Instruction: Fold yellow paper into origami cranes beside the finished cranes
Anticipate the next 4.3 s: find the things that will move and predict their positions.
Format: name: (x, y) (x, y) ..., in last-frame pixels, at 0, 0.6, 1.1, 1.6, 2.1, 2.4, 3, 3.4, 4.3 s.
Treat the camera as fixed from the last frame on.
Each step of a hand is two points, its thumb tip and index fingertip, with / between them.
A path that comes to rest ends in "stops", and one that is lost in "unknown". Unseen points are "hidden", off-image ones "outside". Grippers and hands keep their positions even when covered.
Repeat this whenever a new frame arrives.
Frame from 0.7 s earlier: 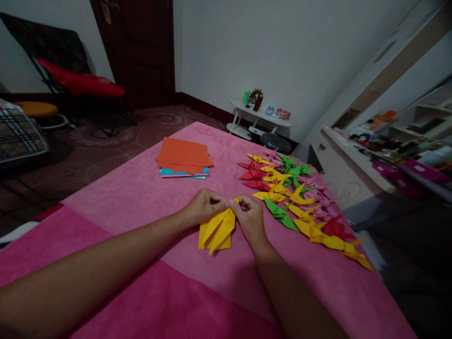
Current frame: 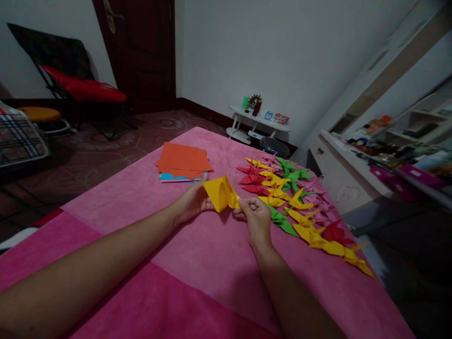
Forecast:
partly folded yellow origami paper: (220, 194) (218, 192) (222, 197) (223, 199) (223, 202) (222, 204) (224, 209) (224, 211) (224, 212)
left hand: (214, 177)/(226, 186) (226, 196)/(224, 192) (230, 202)/(226, 197) (233, 205)/(228, 201) (231, 204)/(229, 200) (232, 206)/(227, 205) (233, 214)/(231, 209) (232, 218)/(230, 214) (232, 217)/(228, 216)
right hand: (240, 199)/(242, 204) (228, 205)/(234, 208) (232, 202)/(232, 209) (232, 203)/(234, 202) (233, 203)/(233, 211) (232, 204)/(233, 206) (233, 204)/(235, 207) (233, 204)/(235, 205) (228, 209)/(231, 207)

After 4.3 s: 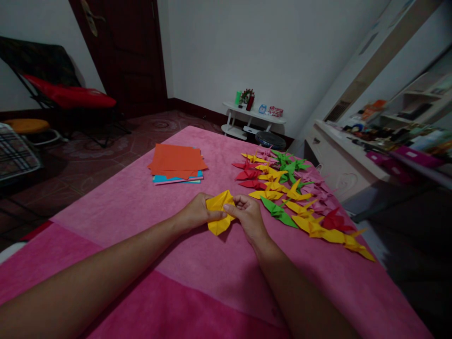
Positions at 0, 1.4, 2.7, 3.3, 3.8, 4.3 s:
partly folded yellow origami paper: (220, 210) (215, 209) stops
left hand: (229, 214)/(225, 213) (219, 207)/(211, 207) (207, 215)/(207, 218) (208, 219)/(204, 220) (203, 231)/(211, 225) (207, 218)/(204, 225)
right hand: (224, 206)/(227, 204) (225, 207)/(226, 200) (216, 220)/(216, 222) (212, 220)/(213, 220) (216, 223)/(213, 227) (220, 229)/(211, 233)

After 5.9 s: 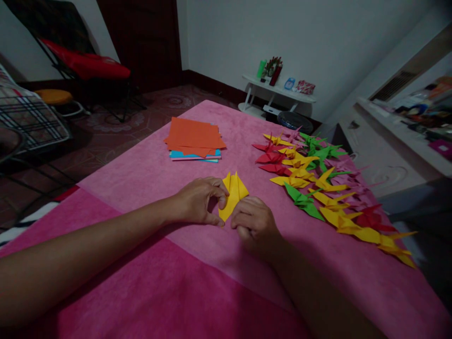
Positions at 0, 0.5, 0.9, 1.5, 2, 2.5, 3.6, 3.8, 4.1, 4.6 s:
left hand: (224, 224)/(222, 209) (218, 220)/(229, 201) (223, 209)/(231, 202) (229, 210)/(233, 212) (227, 212)/(230, 218) (226, 218)/(229, 224) (224, 225)/(230, 231) (223, 225)/(229, 232) (222, 224)/(226, 230) (219, 215)/(223, 224)
right hand: (238, 220)/(231, 228) (229, 235)/(220, 246) (242, 214)/(234, 200) (238, 214)/(233, 217) (241, 216)/(233, 217) (239, 218)/(232, 221) (233, 220)/(235, 224) (233, 220)/(235, 224) (231, 222)/(227, 228) (236, 223)/(220, 228)

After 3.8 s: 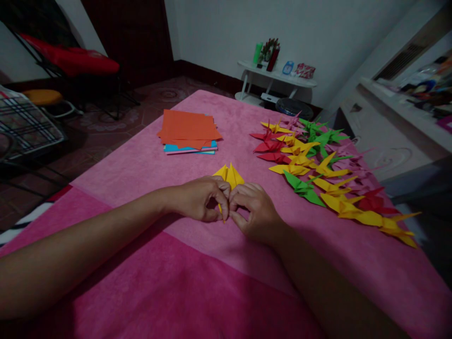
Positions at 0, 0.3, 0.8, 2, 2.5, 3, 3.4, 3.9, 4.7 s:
left hand: (221, 217)/(227, 223) (220, 215)/(225, 221) (217, 207)/(222, 216) (218, 207)/(222, 214) (219, 198)/(228, 200) (217, 202)/(230, 198) (231, 199)/(228, 199) (233, 198)/(228, 201) (232, 194)/(233, 197)
right hand: (232, 211)/(233, 214) (229, 213)/(226, 219) (234, 214)/(219, 219) (231, 218)/(226, 227) (234, 217)/(226, 227) (236, 205)/(228, 200) (231, 198)/(232, 202) (230, 195)/(233, 197) (235, 189)/(233, 192)

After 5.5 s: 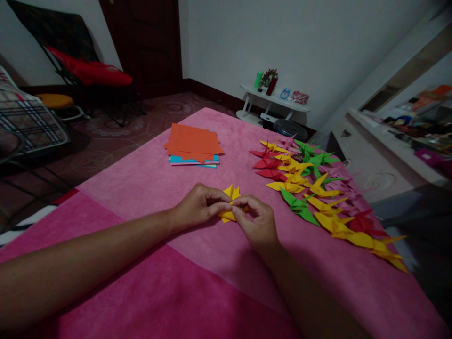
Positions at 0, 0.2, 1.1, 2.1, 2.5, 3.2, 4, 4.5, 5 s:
partly folded yellow origami paper: (230, 202) (229, 202) (229, 205) (221, 214) (223, 212) (226, 214) stops
left hand: (232, 208)/(232, 211) (231, 208)/(231, 213) (230, 219)/(231, 219) (199, 262)/(212, 256) (202, 261)/(214, 257) (225, 252)/(232, 216) (223, 251)/(232, 207) (223, 250)/(233, 209) (223, 251)/(234, 212)
right hand: (235, 207)/(232, 207) (234, 208)/(233, 207) (235, 210)/(235, 208) (229, 215)/(224, 215) (231, 212)/(230, 209) (243, 206)/(237, 207) (231, 217)/(227, 214) (234, 215)/(227, 211) (238, 211)/(229, 208)

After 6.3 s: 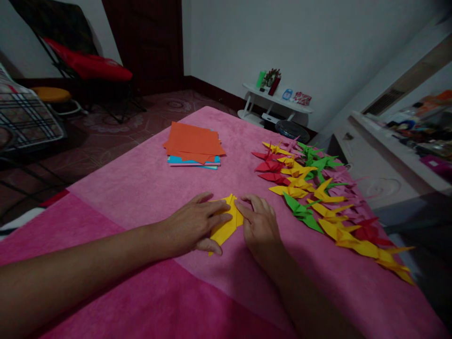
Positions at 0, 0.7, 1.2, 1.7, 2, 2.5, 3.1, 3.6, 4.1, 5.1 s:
partly folded yellow origami paper: (227, 219) (228, 220) (227, 216) (245, 208) (241, 191) (239, 194) (247, 183) (254, 184) (247, 189) (234, 209)
left hand: (225, 257)/(233, 217) (224, 259)/(233, 218) (221, 255)/(230, 190) (249, 211)/(245, 212) (249, 200)/(241, 200) (235, 184)/(236, 201) (232, 187)/(231, 201) (237, 175)/(245, 189) (218, 151)/(237, 180) (223, 208)/(233, 200)
right hand: (247, 214)/(233, 201) (250, 198)/(239, 188) (232, 204)/(233, 202) (247, 185)/(247, 189) (250, 189)/(251, 198) (251, 189)/(250, 203) (258, 188)/(254, 184) (257, 187)/(252, 185) (253, 189)/(249, 190) (240, 221)/(234, 215)

